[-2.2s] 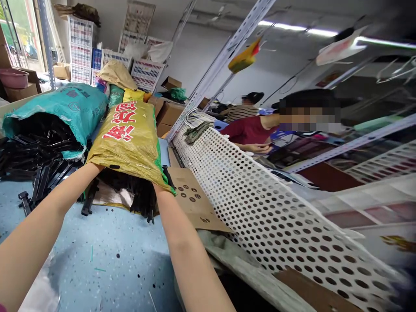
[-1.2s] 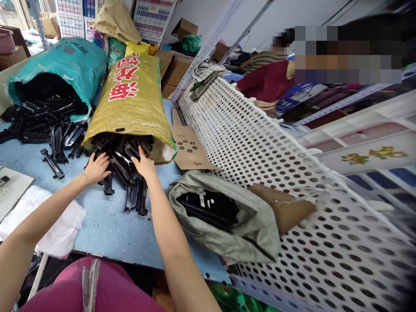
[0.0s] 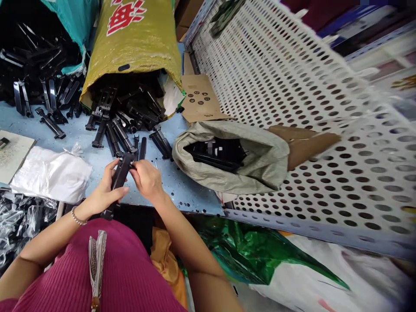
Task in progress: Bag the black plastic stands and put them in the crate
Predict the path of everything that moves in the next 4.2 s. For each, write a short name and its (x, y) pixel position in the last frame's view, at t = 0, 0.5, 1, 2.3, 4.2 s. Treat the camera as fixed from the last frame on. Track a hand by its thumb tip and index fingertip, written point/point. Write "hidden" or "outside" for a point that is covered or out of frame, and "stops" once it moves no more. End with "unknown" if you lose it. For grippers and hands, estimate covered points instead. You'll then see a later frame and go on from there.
black plastic stand: (120, 180) (107, 176) hidden hidden hidden
black plastic stand: (141, 150) (141, 150) (112, 163) (132, 174) (131, 177)
black plastic stand: (161, 143) (161, 143) (161, 143) (139, 148) (111, 178)
left hand: (127, 185)/(118, 158) (106, 173)/(106, 162) (118, 164)/(118, 159) (116, 173)/(112, 154) (96, 166)/(95, 161)
right hand: (130, 166)/(129, 167) (124, 166)/(125, 171) (114, 183)/(117, 168) (138, 155)/(139, 145) (141, 145)/(140, 141)

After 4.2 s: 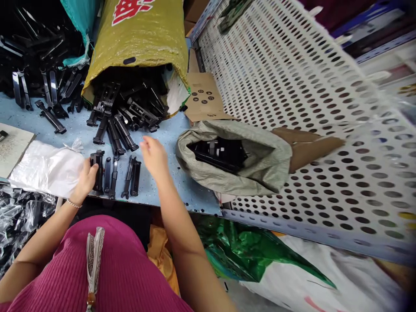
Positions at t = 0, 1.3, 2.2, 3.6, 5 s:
black plastic stand: (125, 133) (100, 164) hidden hidden hidden
pair of black plastic stands: hidden (113, 138) (107, 165) (106, 172) (98, 165)
left hand: (97, 164)/(96, 158) (100, 155)/(100, 149) (112, 159)/(110, 147) unknown
right hand: (143, 143)/(142, 139) (100, 189)/(106, 190) (118, 176)/(114, 173) (107, 195)/(108, 179) (101, 185)/(103, 174)

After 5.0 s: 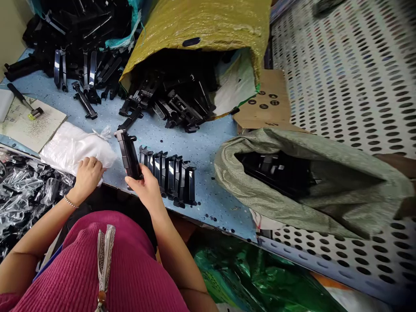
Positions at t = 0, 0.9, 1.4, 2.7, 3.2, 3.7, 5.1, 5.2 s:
pair of black plastic stands: (129, 155) (111, 182) (114, 175) hidden hidden hidden hidden hidden
pair of black plastic stands: (147, 165) (147, 165) (147, 165) (147, 165) (147, 165) (139, 168) hidden hidden
left hand: (106, 167)/(102, 169) (89, 173)/(101, 159) (85, 177)/(94, 163) (33, 173)/(31, 171) (65, 177)/(67, 178) (99, 165)/(98, 170) (44, 198)/(42, 205) (47, 202)/(47, 206)
right hand: (126, 177)/(129, 166) (121, 182)/(105, 189) (125, 179)/(109, 181) (97, 193)/(94, 187) (157, 173)/(149, 165) (141, 174)/(143, 164) (109, 186)/(105, 181) (107, 187)/(103, 184)

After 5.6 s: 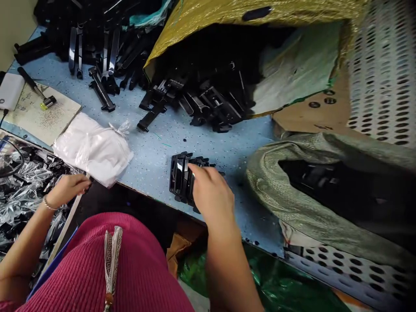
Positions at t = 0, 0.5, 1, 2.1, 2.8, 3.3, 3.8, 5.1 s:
pair of black plastic stands: (179, 176) (160, 159) (126, 154) (128, 177) (36, 167) hidden hidden hidden
pair of black plastic stands: (197, 169) (197, 169) (197, 169) (197, 169) (197, 169) (197, 169) (166, 160) (124, 178)
clear plastic bag: hidden (104, 157) (109, 168) (123, 169) (37, 167) hidden hidden hidden
left hand: (88, 182)/(88, 185) (112, 167)/(111, 167) (111, 165)/(105, 164) (115, 192)/(135, 179) (46, 171)/(44, 167) unknown
right hand: (193, 175)/(181, 164) (164, 165)/(159, 161) (129, 165)/(122, 169) (129, 183)/(122, 189) (121, 189)/(118, 184) (196, 184)/(185, 173) (172, 166)/(167, 161) (123, 184)/(112, 189)

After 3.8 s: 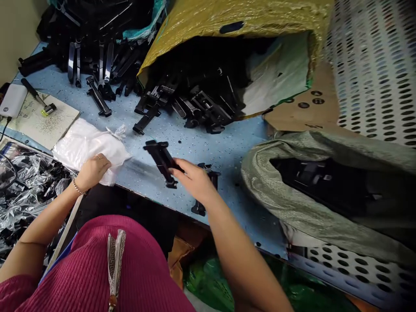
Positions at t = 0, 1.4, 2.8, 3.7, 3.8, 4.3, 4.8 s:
pair of black plastic stands: (162, 162) (122, 180) hidden hidden hidden hidden hidden
pair of black plastic stands: (207, 187) (207, 187) (207, 187) (123, 160) (134, 173) (101, 170) (12, 191)
clear plastic bag: hidden hidden hidden (99, 162) (101, 164) (111, 166) (17, 190)
left hand: (111, 165)/(109, 169) (89, 168)/(99, 154) (68, 176)/(65, 180) (98, 165)/(103, 166) (93, 164)/(103, 162) (115, 204)/(128, 188) (29, 193)/(26, 190)
right hand: (167, 168)/(163, 163) (121, 186)/(111, 191) (213, 191)/(213, 188) (125, 175)/(119, 172) (131, 185)/(119, 183) (117, 185)/(114, 185) (120, 190)/(118, 185)

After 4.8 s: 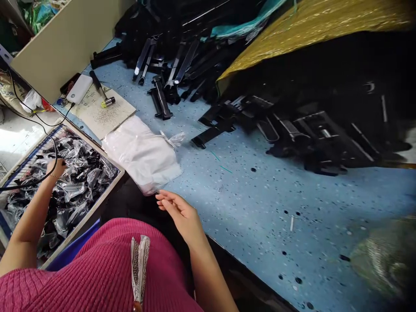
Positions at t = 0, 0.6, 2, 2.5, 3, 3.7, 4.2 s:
black plastic stand: (212, 133) (212, 133) (220, 180) (222, 199) (245, 209) stops
black plastic stand: hidden hidden hidden (352, 121) (227, 179) (199, 176) (205, 195)
left hand: (69, 169)/(67, 166) (89, 173)/(88, 173) (222, 188)/(224, 159) (216, 196)/(210, 176) (264, 159)/(247, 147) (217, 155)/(209, 147) (218, 174)/(225, 165)
right hand: (163, 199)/(158, 191) (185, 196)/(180, 191) (252, 177)/(230, 184) (358, 136)/(342, 130) (266, 185)/(225, 190) (198, 193)/(201, 202) (360, 129)/(349, 122)

